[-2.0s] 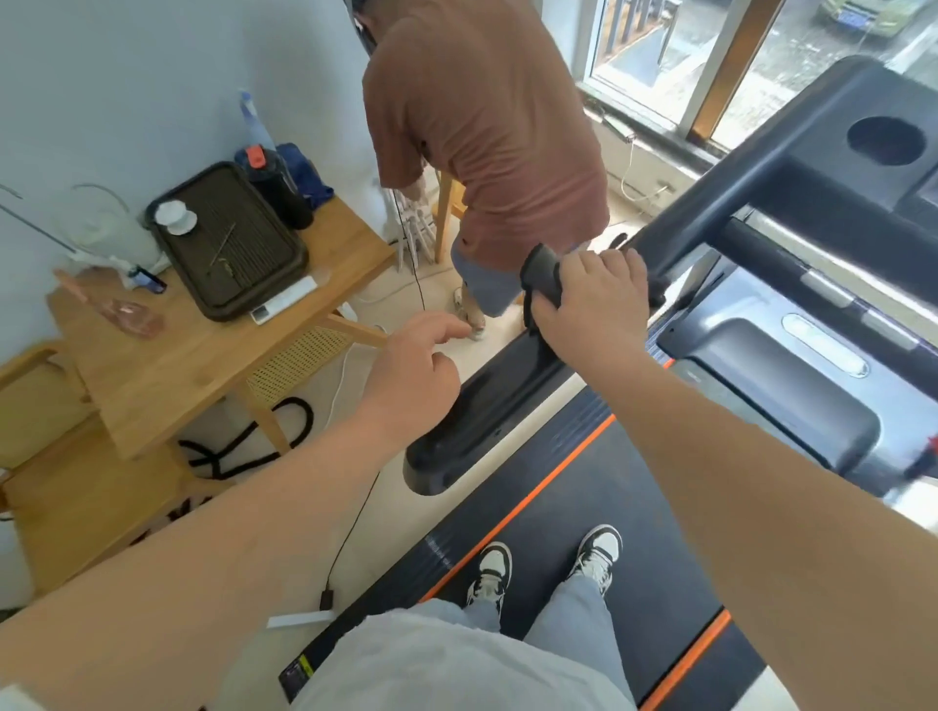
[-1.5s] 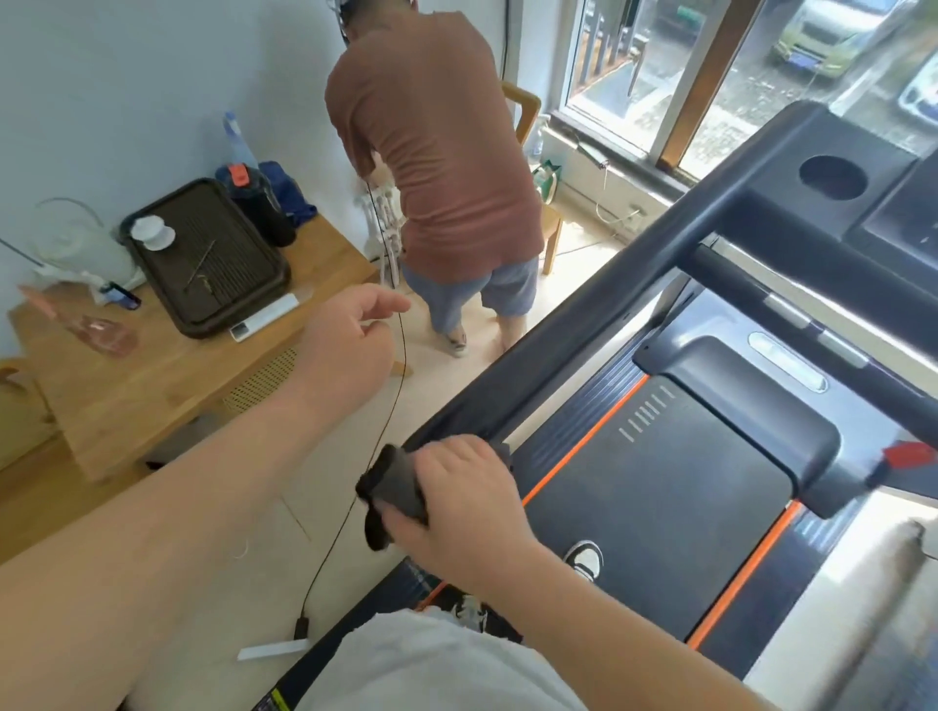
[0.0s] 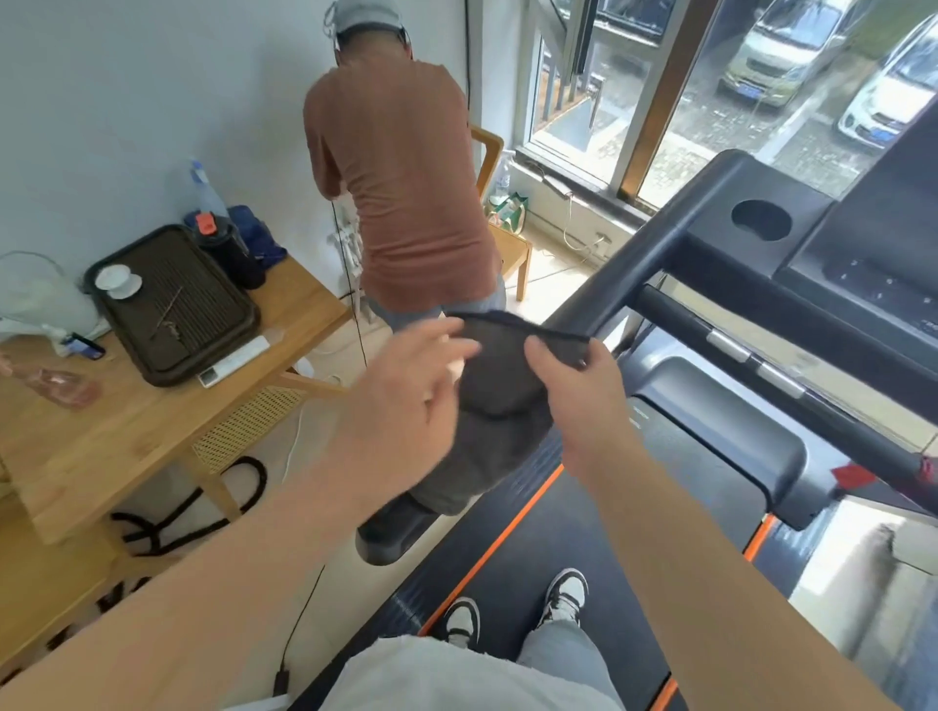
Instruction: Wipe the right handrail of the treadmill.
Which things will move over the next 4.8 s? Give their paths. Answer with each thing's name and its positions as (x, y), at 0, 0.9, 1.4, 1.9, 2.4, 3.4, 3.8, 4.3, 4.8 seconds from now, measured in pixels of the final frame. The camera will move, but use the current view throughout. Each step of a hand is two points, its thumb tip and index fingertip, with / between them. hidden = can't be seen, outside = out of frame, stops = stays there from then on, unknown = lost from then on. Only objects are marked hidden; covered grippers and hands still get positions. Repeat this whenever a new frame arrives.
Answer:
grey and green cleaning cloth: (491, 403) (597, 314) (426, 469) (525, 502) (748, 477) (698, 323) (685, 350) stops
left hand: (438, 379)/(465, 343) (630, 309)/(596, 253) (445, 462)/(426, 414) (495, 426)/(514, 444) (786, 444)/(742, 431) (662, 370)/(723, 308) (683, 349)/(691, 334) (676, 345)/(695, 331) (670, 349)/(695, 332)
right hand: (532, 335)/(540, 341) (638, 357)/(625, 366) (505, 408)/(517, 419) (538, 433)/(512, 452) (772, 402)/(742, 413) (773, 397)/(785, 381) (759, 381)/(775, 373) (758, 382)/(782, 373) (805, 424)/(816, 410)

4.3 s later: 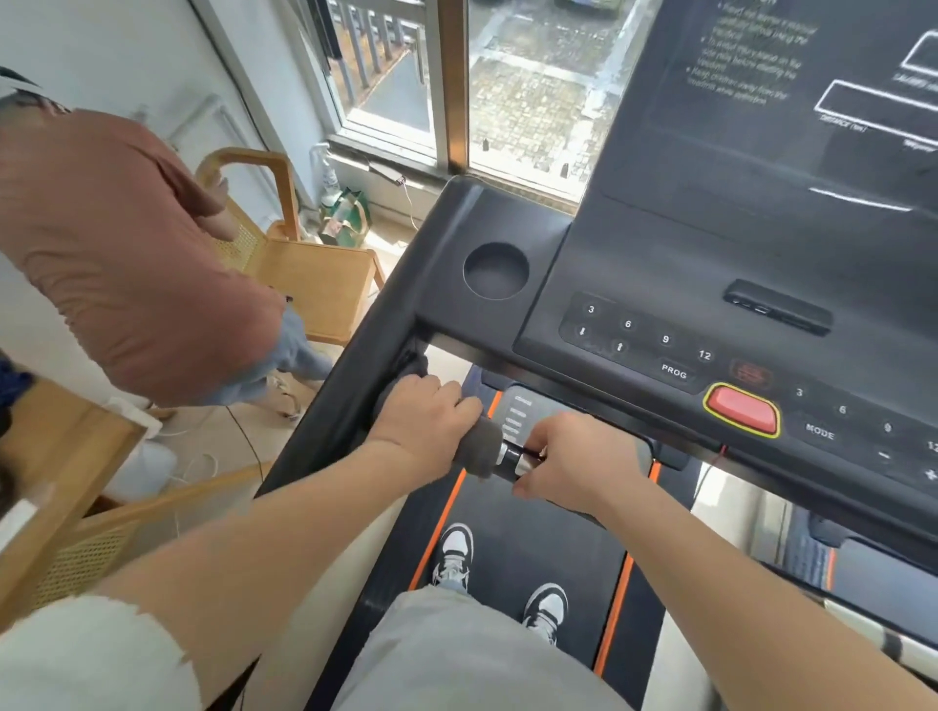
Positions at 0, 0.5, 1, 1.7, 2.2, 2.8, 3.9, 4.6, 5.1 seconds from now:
grey and green cleaning cloth: (457, 434) (460, 435) (440, 474) (457, 486) (521, 518) (464, 441) (516, 466) (503, 462) (581, 490)
left hand: (447, 437)/(463, 415) (439, 446)/(462, 419) (433, 476)/(444, 454) (447, 477)/(458, 455) (507, 498)/(518, 480) (423, 460)/(455, 421) (552, 496)/(562, 461) (522, 492)/(533, 447) (642, 551)/(640, 500)
right hand: (518, 484)/(540, 466) (572, 520)/(589, 487) (592, 511)/(595, 504) (582, 512)/(595, 502) (569, 515)/(592, 510) (570, 523)/(589, 494) (574, 527)/(600, 508) (656, 542)/(658, 495) (730, 548)/(734, 567)

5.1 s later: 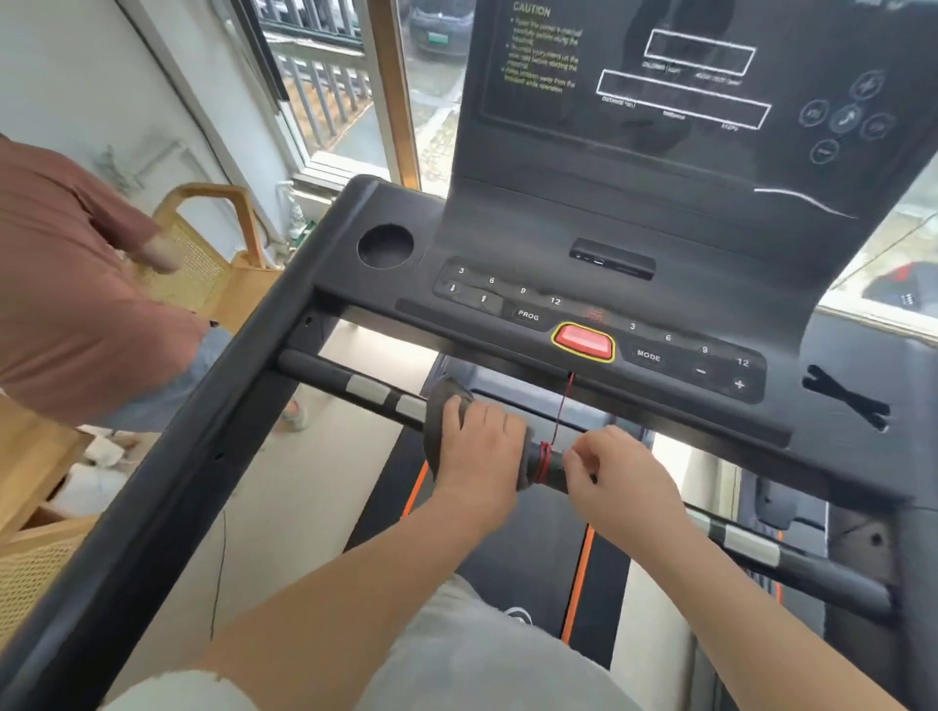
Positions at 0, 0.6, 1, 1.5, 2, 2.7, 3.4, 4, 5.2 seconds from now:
grey and green cleaning cloth: (457, 425) (467, 426) (367, 450) (342, 331) (351, 381) (515, 431) (562, 450) (592, 482) (522, 542)
left hand: (511, 475)/(509, 431) (460, 429)/(450, 438) (348, 385)/(359, 396) (342, 369)/(331, 345) (391, 371)/(382, 392) (527, 429)/(526, 441) (565, 477)/(563, 436) (577, 531)/(603, 484) (487, 450)/(497, 456)
right hand: (568, 453)/(573, 470) (491, 413)/(517, 421) (431, 370)/(444, 385) (478, 378)/(470, 380) (580, 457)/(566, 461) (639, 525)/(667, 486) (697, 546)/(732, 552) (688, 549)/(732, 558) (677, 528)/(709, 545)

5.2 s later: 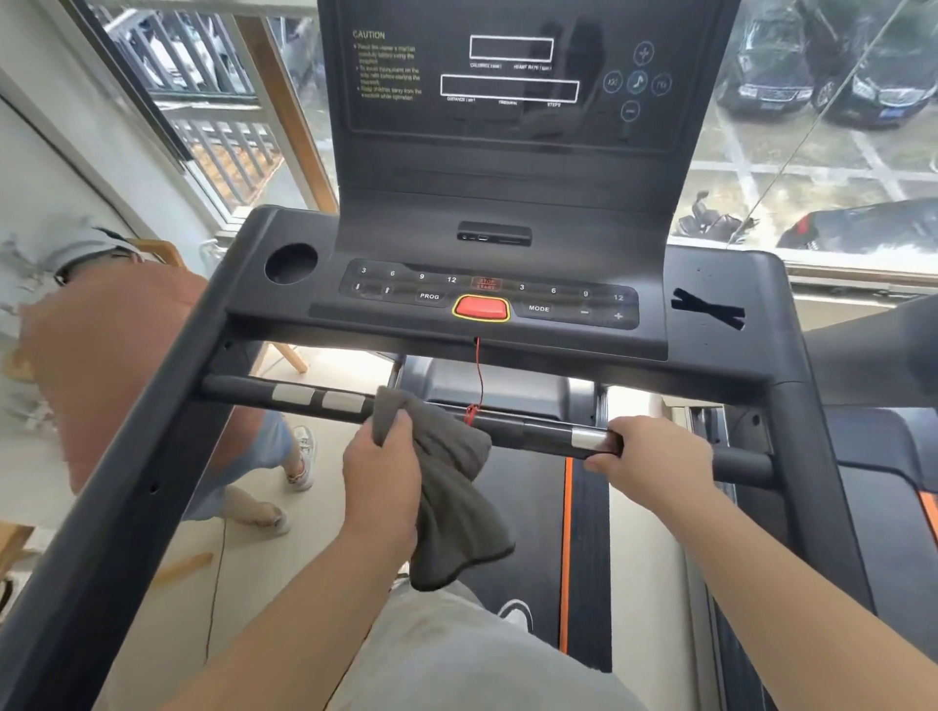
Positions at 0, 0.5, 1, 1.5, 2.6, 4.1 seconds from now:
grey and green cleaning cloth: (444, 484) (492, 436) (532, 529) (499, 419) (551, 415) (616, 453)
left hand: (396, 410)/(408, 414) (555, 432)/(556, 423) (503, 456)/(522, 458) (576, 439)/(572, 433) (628, 440)/(621, 432) (726, 455)/(699, 443)
right hand: (590, 449)/(618, 455) (587, 447)/(614, 450) (588, 447)/(620, 452) (589, 447)/(614, 447) (692, 463)/(707, 460) (796, 453)/(828, 466)

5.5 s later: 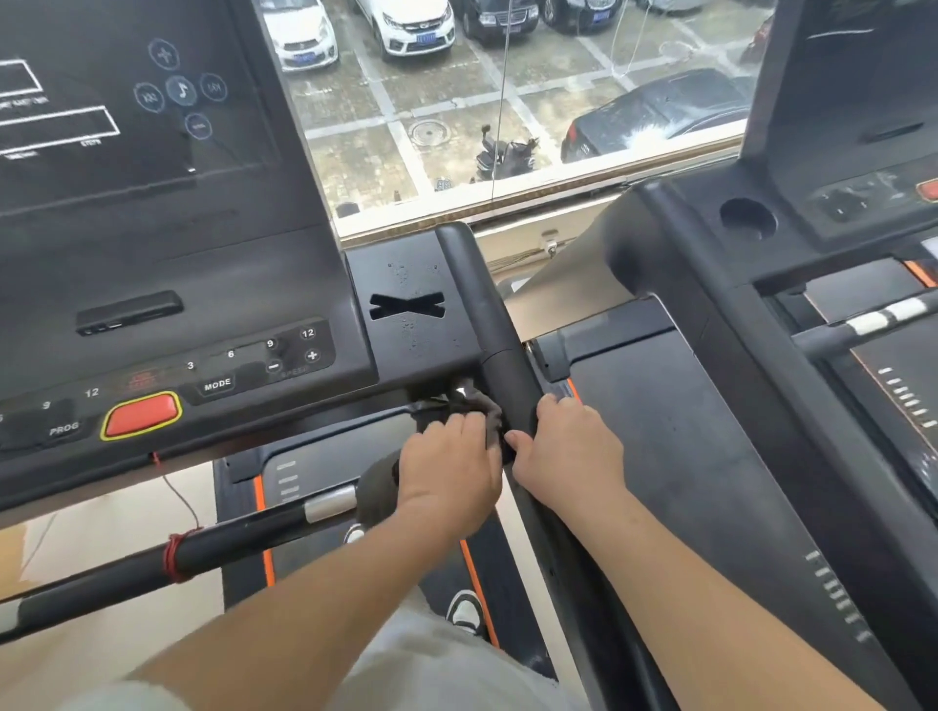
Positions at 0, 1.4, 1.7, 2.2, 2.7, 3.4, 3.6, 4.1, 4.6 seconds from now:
grey and green cleaning cloth: (422, 454) (448, 538) (443, 512) (433, 508) (414, 537) (471, 524) (465, 510) (509, 485) (368, 489)
left hand: (487, 441)/(474, 447) (459, 501)/(413, 451) (399, 463)/(416, 461) (388, 463)/(414, 451) (409, 435)/(439, 432) (495, 505)/(463, 504) (433, 445)/(417, 475) (414, 414)/(459, 465) (256, 426)/(352, 416)
right hand: (511, 425)/(545, 413) (477, 445)/(435, 474) (490, 435)/(447, 469) (496, 435)/(456, 471) (395, 493)/(395, 479) (484, 432)/(430, 455) (520, 409)/(457, 422) (621, 337)/(490, 360) (417, 391)/(427, 408)

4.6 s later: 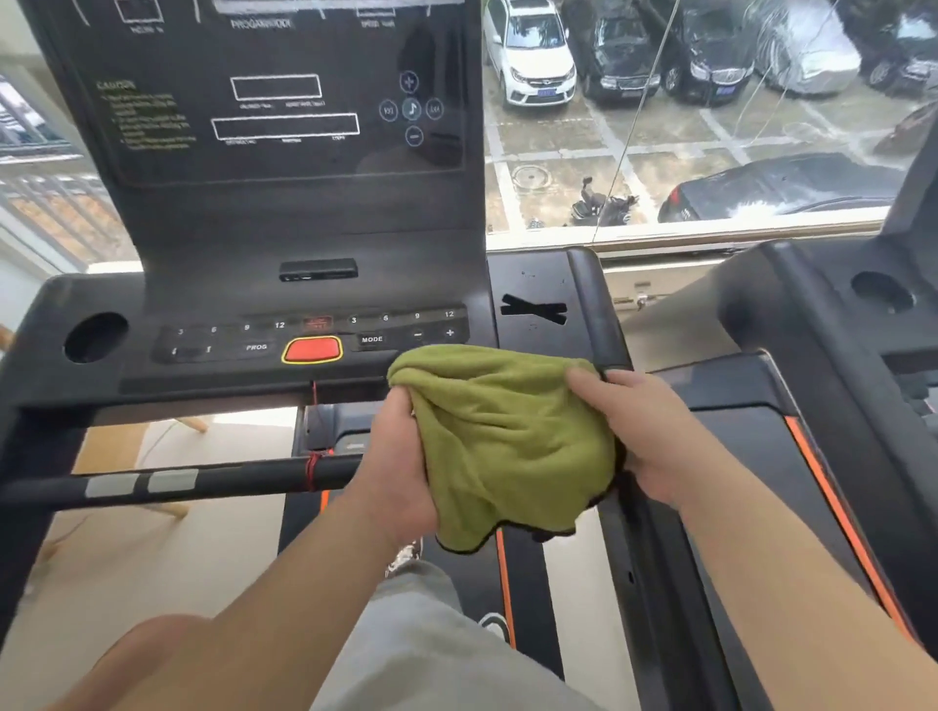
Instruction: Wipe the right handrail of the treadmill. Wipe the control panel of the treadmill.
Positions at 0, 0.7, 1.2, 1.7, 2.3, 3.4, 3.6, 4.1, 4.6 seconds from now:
grey and green cleaning cloth: (503, 443) (459, 467) (482, 483) (494, 466) (526, 457) (486, 461) (417, 475) (518, 449) (489, 422)
left hand: (432, 367)/(500, 380) (474, 526)/(490, 433) (489, 500)/(488, 470) (511, 539)/(516, 444) (513, 507)/(538, 447) (486, 499)/(505, 456) (396, 495)/(408, 453) (535, 481)/(527, 463) (483, 404)/(487, 425)
right hand: (562, 371)/(562, 390) (602, 439)/(632, 394) (608, 454)/(644, 401) (611, 454)/(644, 413) (608, 447)/(646, 394) (558, 436)/(547, 388) (521, 438)/(500, 405) (578, 417)/(554, 400) (611, 388)/(597, 362)

